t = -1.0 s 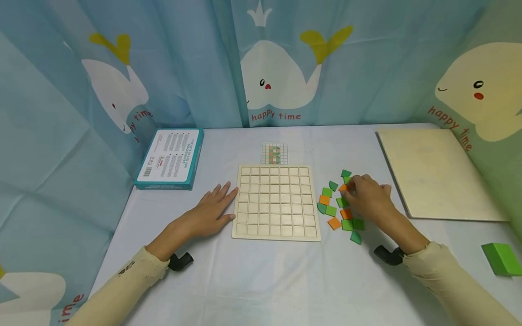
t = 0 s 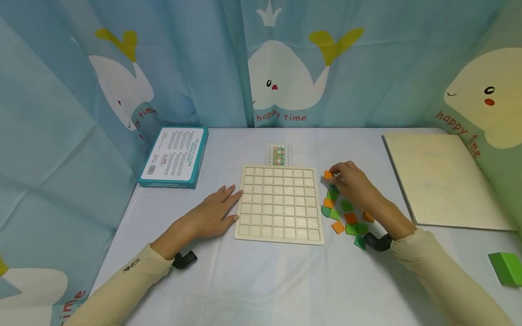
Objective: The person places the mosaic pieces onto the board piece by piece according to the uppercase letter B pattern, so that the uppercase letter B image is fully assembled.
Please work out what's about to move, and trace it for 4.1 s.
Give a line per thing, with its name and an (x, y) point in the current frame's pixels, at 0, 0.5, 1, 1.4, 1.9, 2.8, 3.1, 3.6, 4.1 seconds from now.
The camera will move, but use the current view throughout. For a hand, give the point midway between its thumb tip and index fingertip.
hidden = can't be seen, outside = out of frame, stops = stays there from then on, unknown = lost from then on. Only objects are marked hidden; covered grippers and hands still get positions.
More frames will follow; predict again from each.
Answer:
orange square tile: (328, 175) (277, 179) (267, 180) stops
light green square tile: (352, 184) (352, 184) (352, 184) (352, 184) (350, 179) (347, 176) (329, 169) (282, 180) (278, 181)
right hand: (340, 177) (290, 180) (278, 183) (310, 175) (360, 180) (359, 176) (339, 170) (293, 180) (289, 183)

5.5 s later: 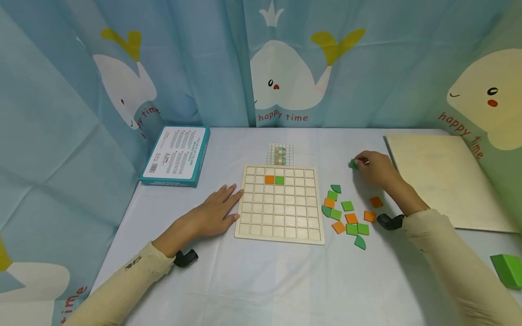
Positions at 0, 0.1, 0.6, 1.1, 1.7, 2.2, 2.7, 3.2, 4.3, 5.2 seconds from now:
dark green quarter-circle tile: (353, 165) (353, 165) (350, 163) (348, 164) (299, 176) (290, 180) stops
light green square tile: (332, 195) (332, 195) (332, 195) (332, 195) (332, 195) (332, 195) (332, 195) (332, 195) (331, 190) (314, 181)
right hand: (366, 162) (367, 162) (361, 164) (359, 163) (310, 177) (298, 182) (300, 183) (343, 178) (341, 192) (325, 182)

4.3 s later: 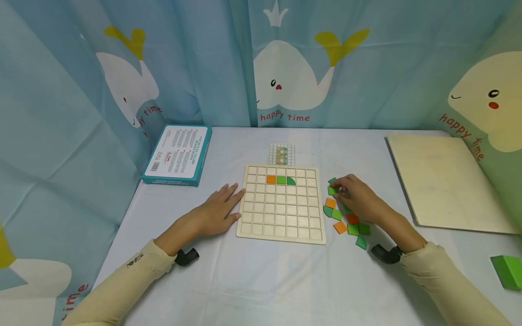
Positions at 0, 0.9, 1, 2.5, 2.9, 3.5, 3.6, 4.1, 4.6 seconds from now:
light green square tile: (332, 190) (316, 181) (309, 181) (271, 188) stops
orange square tile: (378, 202) (378, 202) (378, 202) hidden (375, 201) (373, 197) (372, 196) (353, 190) (307, 187)
right hand: (343, 192) (327, 182) (321, 182) (348, 182) (391, 204) (384, 199) (383, 199) (364, 191) (319, 188)

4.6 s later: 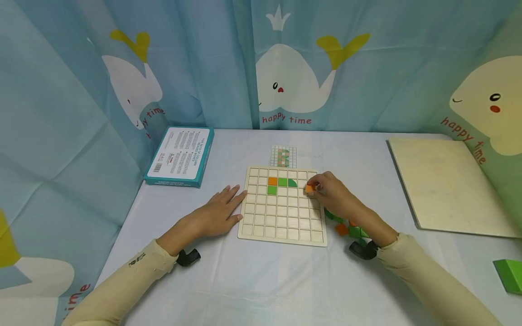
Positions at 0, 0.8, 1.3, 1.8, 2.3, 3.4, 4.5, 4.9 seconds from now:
orange square tile: (308, 189) (292, 191) stops
orange square tile: (372, 220) (372, 220) (372, 220) (371, 216) (371, 216) (305, 193) (272, 199) (272, 199)
right hand: (320, 190) (306, 195) (363, 202) (380, 219) (381, 219) (316, 195) (299, 196) (345, 195)

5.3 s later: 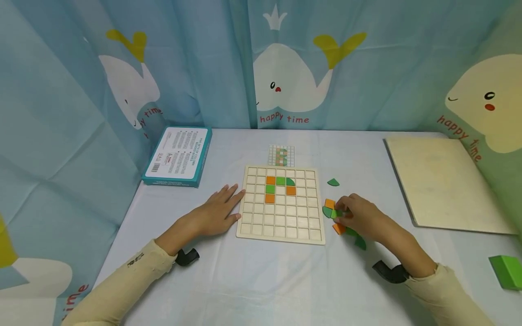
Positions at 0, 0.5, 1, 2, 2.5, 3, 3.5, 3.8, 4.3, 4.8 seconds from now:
light green square tile: (335, 214) (335, 205) (330, 193) (281, 198) stops
dark green quarter-circle tile: (333, 182) (333, 182) (333, 182) (333, 182) (333, 182) (330, 181) (330, 179) (321, 181) (294, 200) (291, 199)
right hand: (345, 217) (346, 206) (342, 195) (291, 203) (340, 180) (339, 182) (337, 182) (329, 184) (303, 203) (302, 205)

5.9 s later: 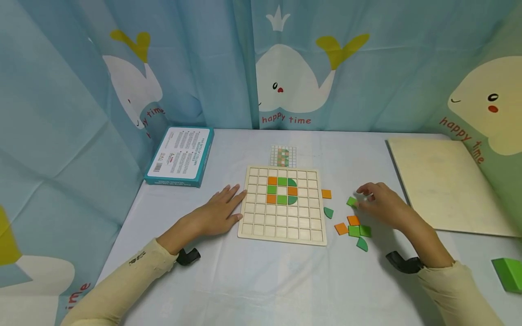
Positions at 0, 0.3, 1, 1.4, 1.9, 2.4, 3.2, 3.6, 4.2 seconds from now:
light green square tile: (352, 202) (352, 200) (334, 195) (289, 205) (270, 209) stops
orange square tile: (326, 194) (326, 194) (326, 194) (326, 194) (326, 194) (326, 194) (326, 195) (326, 195) (294, 203)
right hand: (366, 199) (363, 202) (345, 198) (301, 208) (283, 214) (305, 206) (336, 196) (336, 196) (306, 205)

